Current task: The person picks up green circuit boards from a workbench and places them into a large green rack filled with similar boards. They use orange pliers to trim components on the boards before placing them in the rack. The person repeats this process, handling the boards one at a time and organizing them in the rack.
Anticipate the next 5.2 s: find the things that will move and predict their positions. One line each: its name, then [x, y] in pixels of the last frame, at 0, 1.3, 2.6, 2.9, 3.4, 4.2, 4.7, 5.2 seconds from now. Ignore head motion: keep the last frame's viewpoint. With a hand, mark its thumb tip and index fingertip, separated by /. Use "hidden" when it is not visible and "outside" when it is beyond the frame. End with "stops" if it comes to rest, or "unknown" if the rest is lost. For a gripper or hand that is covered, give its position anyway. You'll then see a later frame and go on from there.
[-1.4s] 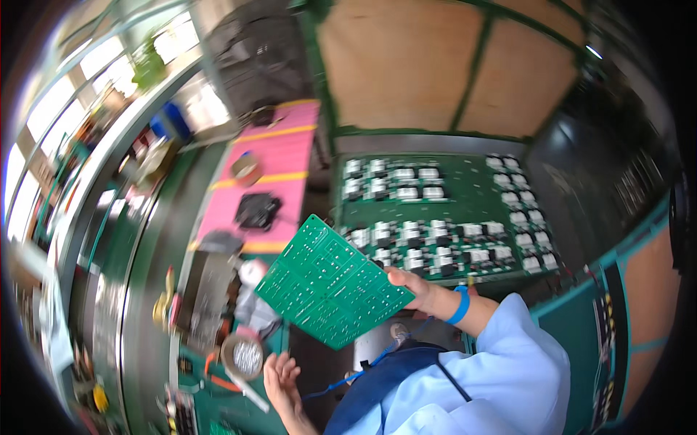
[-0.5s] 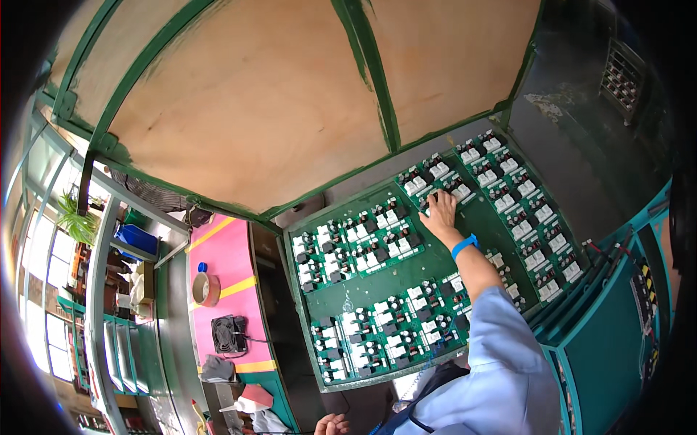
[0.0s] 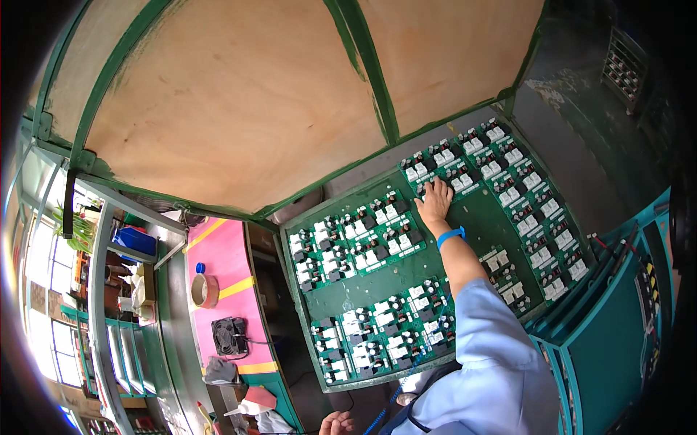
green circuit board panel with white relays: [381, 231] [380, 233] [384, 208] [382, 209] [380, 208] stops
green circuit board panel with white relays: [319, 253] [319, 255] [319, 254] [310, 239] [317, 238] stops
left hand: [336, 421]/[337, 413] [349, 291]/[335, 264] [346, 281]/[328, 259] [309, 280]/[315, 257] [311, 276]/[314, 252] [359, 256]/[347, 224] [349, 261]/[341, 239] [347, 327]/[340, 316]
right hand: [417, 201]/[428, 185] [401, 267]/[394, 251] [407, 235]/[398, 220] [405, 235]/[397, 220] [404, 236]/[397, 221] [421, 227]/[415, 200] [446, 213]/[428, 195] [435, 227]/[419, 214]

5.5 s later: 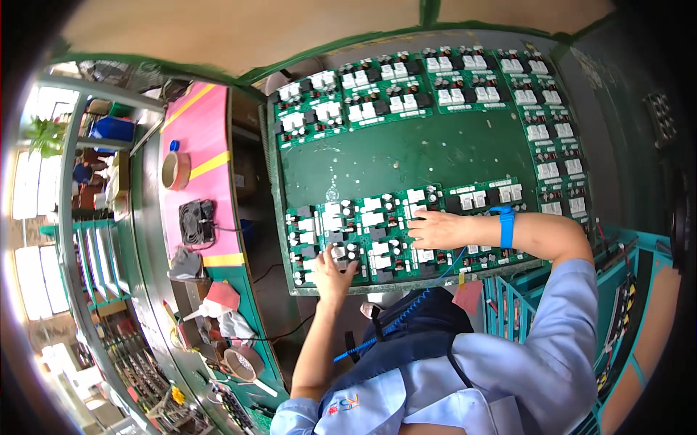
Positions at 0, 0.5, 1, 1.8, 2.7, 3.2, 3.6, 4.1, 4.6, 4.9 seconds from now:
green circuit board panel with white relays: [397, 234] [397, 232] [398, 230] [390, 174] [399, 156] [395, 156] [399, 156] [399, 156] [396, 150] [396, 150]
narrow green circuit board strip: [340, 237] [337, 236] [332, 236] [333, 240] [307, 194] [331, 171] [339, 169] [338, 171] [341, 173] [335, 169]
left hand: [352, 262]/[329, 245] [363, 257]/[331, 238] [346, 255]/[322, 233] [344, 268]/[315, 250] [305, 225]/[289, 201] [340, 189]/[319, 176] [357, 184]/[332, 173] [339, 192]/[319, 177] [328, 246]/[300, 232] [332, 248]/[305, 235]
right hand: [426, 243]/[424, 242] [424, 248]/[420, 245] [419, 251]/[418, 250] [412, 189]/[396, 167] [384, 180]/[379, 171] [362, 195]/[362, 176] [375, 200]/[367, 179] [386, 195]/[372, 174] [336, 179]/[328, 177] [345, 170]/[320, 170]

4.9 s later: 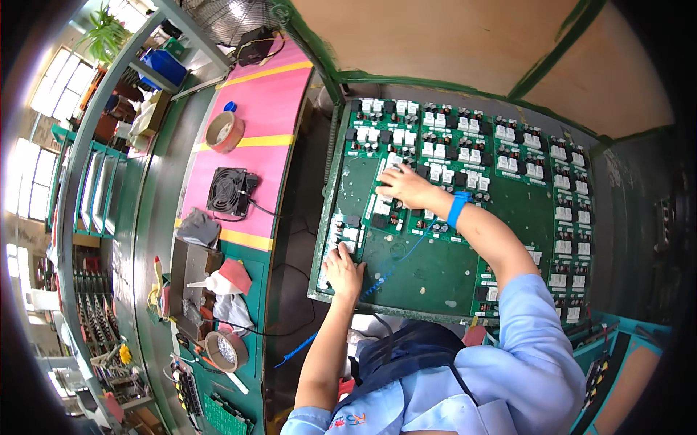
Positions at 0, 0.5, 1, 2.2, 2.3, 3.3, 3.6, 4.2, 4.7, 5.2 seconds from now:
narrow green circuit board strip: [391, 194] [371, 179] [375, 176] [375, 176] [375, 176] hidden hidden hidden hidden hidden
narrow green circuit board strip: [341, 250] [339, 253] [368, 225] [334, 250] [334, 250] hidden hidden hidden hidden hidden
small green circuit board: hidden hidden hidden [135, 323] [135, 323] [159, 280] [146, 319] [195, 359] [196, 369] [196, 369]
large green circuit board panel: hidden hidden hidden [226, 419] [226, 419] [226, 419] [226, 419] [226, 419] [236, 406] [226, 414]
left hand: [362, 265]/[342, 245] [344, 273]/[344, 245] [360, 235]/[374, 216] [317, 240]/[313, 232] [223, 261]/[218, 256] [165, 285]/[166, 284] [153, 326]/[155, 323] [203, 359]/[205, 355] [228, 418]/[229, 418] [226, 421]/[223, 417]
right hand: [401, 199]/[380, 190] [371, 193]/[370, 169] [381, 192]/[384, 173] [456, 230]/[454, 210] [455, 230]/[455, 212] [335, 364]/[329, 354] [332, 363]/[325, 356] [322, 377]/[312, 373] [251, 407]/[249, 400] [234, 400]/[233, 397]

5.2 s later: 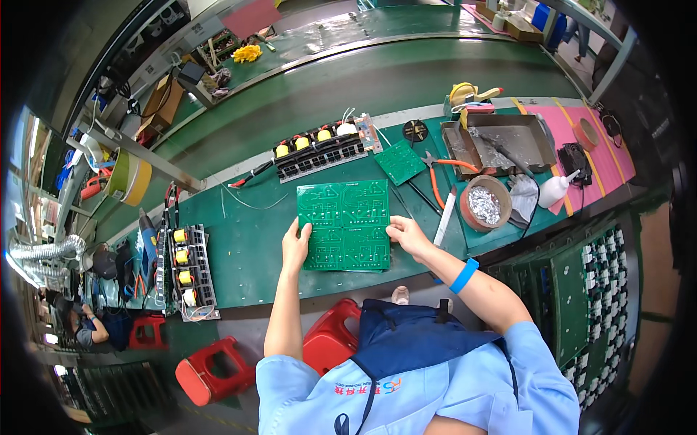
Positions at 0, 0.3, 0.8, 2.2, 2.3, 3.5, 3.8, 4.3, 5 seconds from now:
large green circuit board panel: [343, 225] [366, 228] [441, 234] [460, 232] [460, 232] [298, 244] [303, 249] [322, 233] [356, 229]
orange pliers: [436, 169] [436, 169] [436, 169] [436, 169] [436, 169] [438, 169] [438, 166] [451, 249] [462, 204]
left hand: [305, 225]/[302, 216] [316, 225]/[314, 208] [383, 230]/[372, 204] [403, 216]/[404, 204] [402, 215]/[404, 206] [279, 273]/[278, 260] [285, 278]/[287, 266] [314, 256]/[309, 240] [337, 260]/[330, 236]
right hand: [385, 230]/[381, 224] [419, 221]/[410, 219] [499, 225]/[487, 218] [512, 221]/[492, 214] [512, 222]/[492, 214] [444, 180]/[445, 173] [456, 161]/[458, 160] [476, 243]/[466, 237] [459, 241]/[460, 212]

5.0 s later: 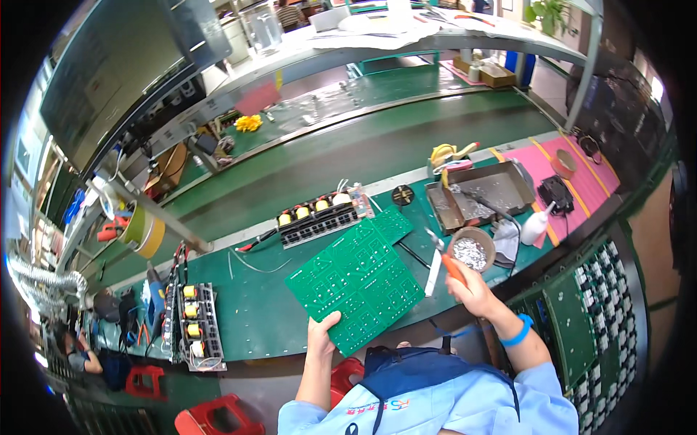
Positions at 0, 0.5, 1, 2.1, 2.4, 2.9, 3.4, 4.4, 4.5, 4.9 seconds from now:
large green circuit board panel: [355, 286] [364, 296] [364, 293] [306, 341] [291, 388] [255, 398] [248, 399] [252, 396] [248, 397] [244, 398]
orange pliers: [445, 257] [427, 269] [427, 271] [401, 255] [302, 276] [109, 222] [140, 215] [136, 229] stops
red-handled tool: [109, 232] [109, 232] [109, 232] [109, 232] [109, 232] [109, 232] [109, 232] [98, 238] [99, 238] [97, 254]
left hand: [339, 314]/[332, 294] [343, 325]/[339, 300] [343, 322]/[340, 299] [302, 370]/[291, 355] [298, 412]/[284, 404] [266, 419]/[253, 413] [258, 417]/[251, 414] [261, 414]/[256, 411] [257, 414]/[249, 409] [252, 416]/[244, 409]
right hand: [446, 289]/[446, 263] [429, 298]/[425, 268] [433, 296]/[421, 278] [413, 273]/[409, 273] [335, 284]/[321, 285] [124, 217]/[120, 209] [144, 210]/[142, 200] [118, 205]/[116, 198] [115, 202]/[113, 197] [116, 240]/[107, 236]

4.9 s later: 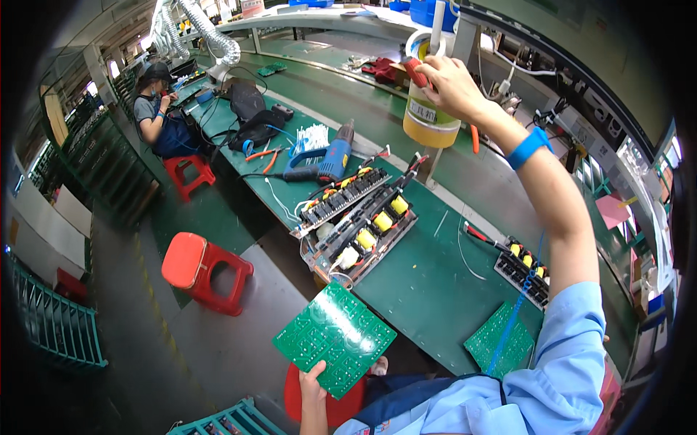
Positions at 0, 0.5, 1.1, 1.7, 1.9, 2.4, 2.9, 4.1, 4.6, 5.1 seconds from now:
large green circuit board panel: [334, 339] [365, 334] [311, 372] [295, 388] [304, 389] [281, 356] [240, 297] [230, 253] [354, 232] [441, 292]
orange cutters: [267, 157] [267, 157] [267, 157] [267, 157] [267, 157] [267, 157] [271, 155] [328, 195] [397, 398] [415, 394]
power module with yellow transformers: [371, 233] [371, 233] [370, 242] [412, 276] [419, 275] [421, 274] [427, 276] stops
left hand: [324, 363]/[317, 345] [348, 357]/[347, 338] [297, 403]/[292, 384] [290, 420]/[285, 402] [299, 422]/[294, 404] [270, 385]/[269, 368] [224, 324]/[231, 311] [207, 270]/[224, 259] [319, 239]/[342, 238] [415, 297]/[429, 294]
right hand: [425, 88]/[421, 72] [452, 227]/[439, 211] [369, 235]/[345, 229] [430, 277]/[397, 267] [433, 274]/[405, 265] [423, 272]/[407, 259] [269, 147]/[267, 148] [346, 166]/[338, 161] [435, 406]/[436, 397] [440, 421]/[446, 410]

